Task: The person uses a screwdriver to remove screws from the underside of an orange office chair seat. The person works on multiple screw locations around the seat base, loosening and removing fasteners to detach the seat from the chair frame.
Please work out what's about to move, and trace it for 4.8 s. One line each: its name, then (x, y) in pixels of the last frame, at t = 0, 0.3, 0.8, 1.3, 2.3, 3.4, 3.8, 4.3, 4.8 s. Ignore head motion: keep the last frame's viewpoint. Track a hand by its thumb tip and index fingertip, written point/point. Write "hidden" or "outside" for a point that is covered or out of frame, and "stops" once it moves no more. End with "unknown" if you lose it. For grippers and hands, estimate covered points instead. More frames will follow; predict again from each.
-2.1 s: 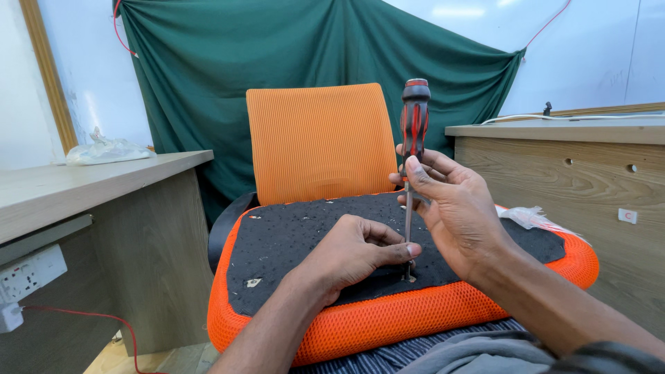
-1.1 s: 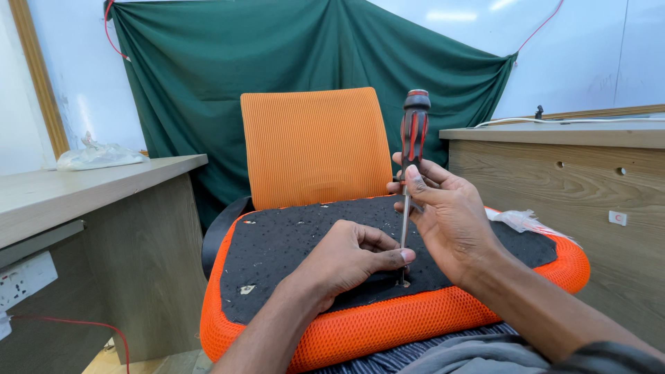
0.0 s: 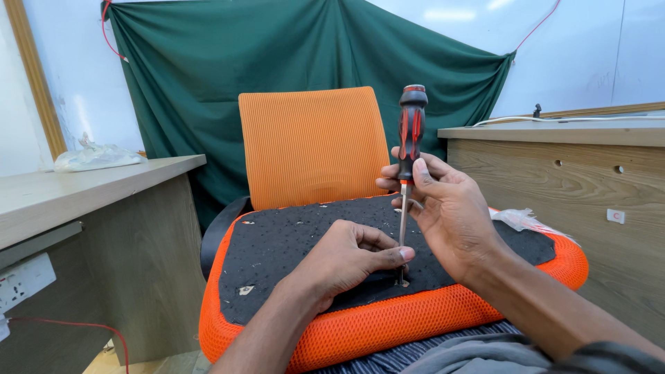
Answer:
red and black screwdriver: (408, 160) (407, 157) (403, 157) (405, 158) (401, 158) (409, 159) (411, 158) (461, 151) (400, 184)
small dark screw: (401, 277) (401, 274) (401, 275) (401, 275) (401, 274) (399, 275) (399, 275) (381, 239) (249, 269)
left hand: (410, 257)/(403, 260) (410, 242)/(403, 260) (410, 239)/(403, 261) (411, 241)/(403, 261) (412, 243)/(403, 261) (410, 245)/(403, 262) (410, 251)/(403, 261) (391, 250)/(388, 240) (256, 270)/(249, 256)
right hand: (415, 159)/(396, 153) (408, 158)/(391, 152) (415, 158)/(394, 154) (418, 154)/(395, 157) (414, 160)/(394, 162) (412, 159)/(397, 157) (413, 160)/(397, 156) (464, 145)/(449, 144) (402, 174)/(385, 181)

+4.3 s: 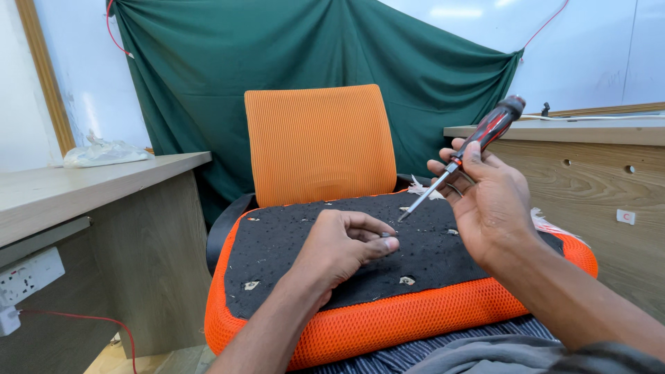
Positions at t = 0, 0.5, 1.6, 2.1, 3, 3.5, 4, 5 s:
red and black screwdriver: (468, 150) (406, 181) (369, 205) (363, 205) (362, 211) (366, 212) stops
small dark screw: (387, 236) (255, 264) (227, 296) (242, 288) (215, 291) (226, 291) stops
left hand: (396, 247)/(393, 237) (263, 265)/(256, 251) (234, 284)/(228, 274) (226, 286)/(213, 260) (215, 273)/(222, 270) (231, 286)/(221, 278) (225, 288)/(212, 282) (215, 284)/(245, 271)
right hand: (471, 143)/(456, 142) (408, 171)/(391, 179) (371, 196)/(357, 201) (361, 197)/(349, 202) (359, 204)/(346, 211) stops

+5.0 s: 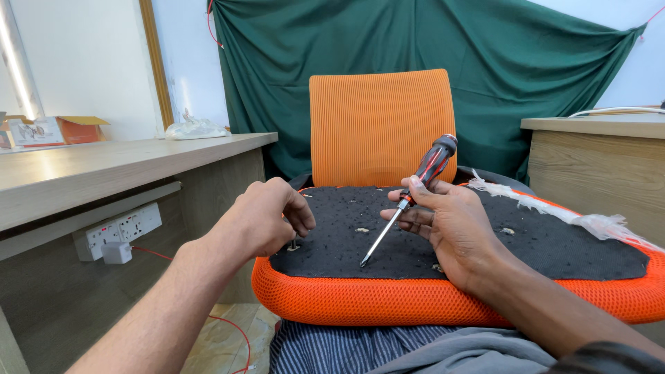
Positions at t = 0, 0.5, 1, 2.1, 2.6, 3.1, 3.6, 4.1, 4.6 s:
red and black screwdriver: (420, 185) (420, 185) (413, 181) (348, 156) (327, 148) (316, 146) (316, 147) (314, 146) (307, 147)
left hand: (283, 233)/(307, 227) (293, 235)/(321, 221) (289, 240)/(305, 209) (292, 242)/(290, 229) (294, 243)/(288, 229) (297, 227)/(287, 221) (296, 210)/(297, 208) (281, 216)/(288, 214) (303, 213)/(290, 215)
right hand: (415, 178)/(402, 185) (415, 178)/(402, 185) (411, 173)/(399, 178) (334, 155)/(340, 155) (313, 150)/(323, 150) (298, 149)/(313, 146) (296, 182)/(287, 179) (295, 185)/(296, 192) (296, 187)/(292, 191)

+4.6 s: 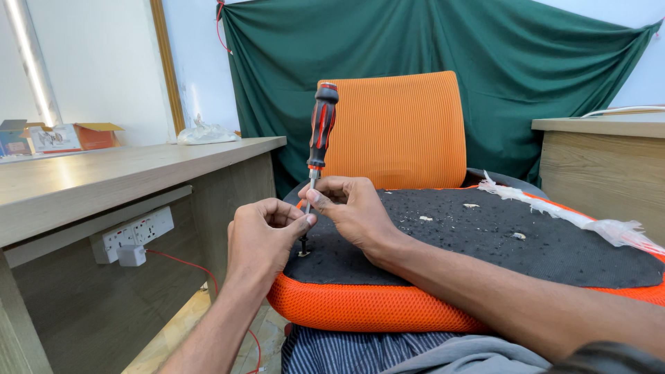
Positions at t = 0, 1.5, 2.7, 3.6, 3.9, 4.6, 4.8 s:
left hand: (313, 220)/(301, 221) (308, 214)/(311, 211) (309, 209)/(316, 214) (316, 215)/(311, 217) (311, 209)/(323, 218) (319, 209)/(320, 214) (319, 211)/(312, 217)
right hand: (306, 193)/(302, 197) (308, 156)/(308, 144) (319, 140)/(309, 133) (307, 156)/(321, 152) (312, 150)/(309, 131) (317, 155)/(316, 143) (312, 157)/(316, 150)

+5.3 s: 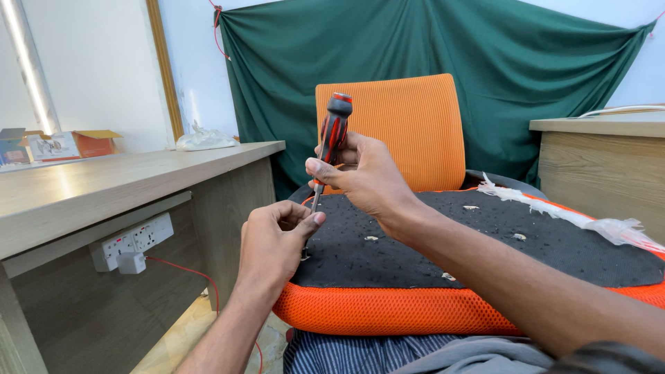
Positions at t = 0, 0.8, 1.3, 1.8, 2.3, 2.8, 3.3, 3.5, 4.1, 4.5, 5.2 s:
left hand: (319, 217)/(312, 224) (321, 221)/(307, 225) (318, 218)/(311, 225) (314, 214)/(321, 223) (317, 215)/(325, 219) (312, 217)/(318, 224) (317, 221)/(315, 228) (309, 215)/(321, 226) (310, 211)/(323, 224) (312, 213)/(319, 219) (314, 210)/(324, 224)

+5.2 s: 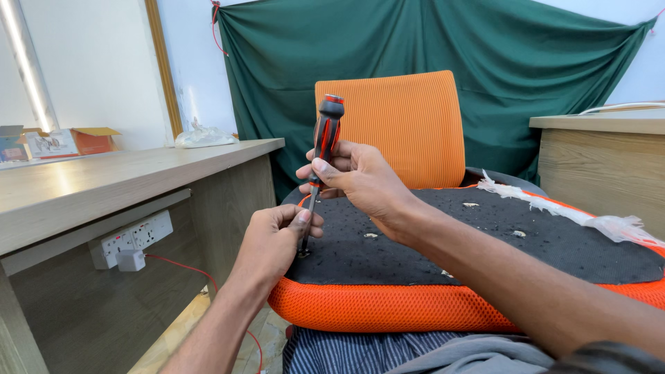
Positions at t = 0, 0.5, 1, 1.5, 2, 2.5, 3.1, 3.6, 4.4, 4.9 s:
red and black screwdriver: (320, 166) (324, 168) (322, 168) (322, 168) (326, 170) (321, 170) (323, 171) (307, 171) stops
left hand: (312, 208)/(322, 222) (312, 212)/(321, 222) (311, 214)/(320, 228) (312, 214)/(320, 227) (318, 219)/(316, 223) (315, 224)/(308, 220) (317, 222)/(311, 221) (305, 219)/(307, 223) (312, 222)/(309, 219) (312, 223)/(315, 220)
right hand: (314, 161)/(307, 158) (314, 162)/(311, 160) (312, 160)/(309, 159) (314, 157)/(311, 155) (311, 164)/(315, 161) (308, 171)/(321, 162) (298, 175)/(315, 178) (306, 178)/(302, 168) (298, 176)/(292, 173) (297, 177)/(295, 174)

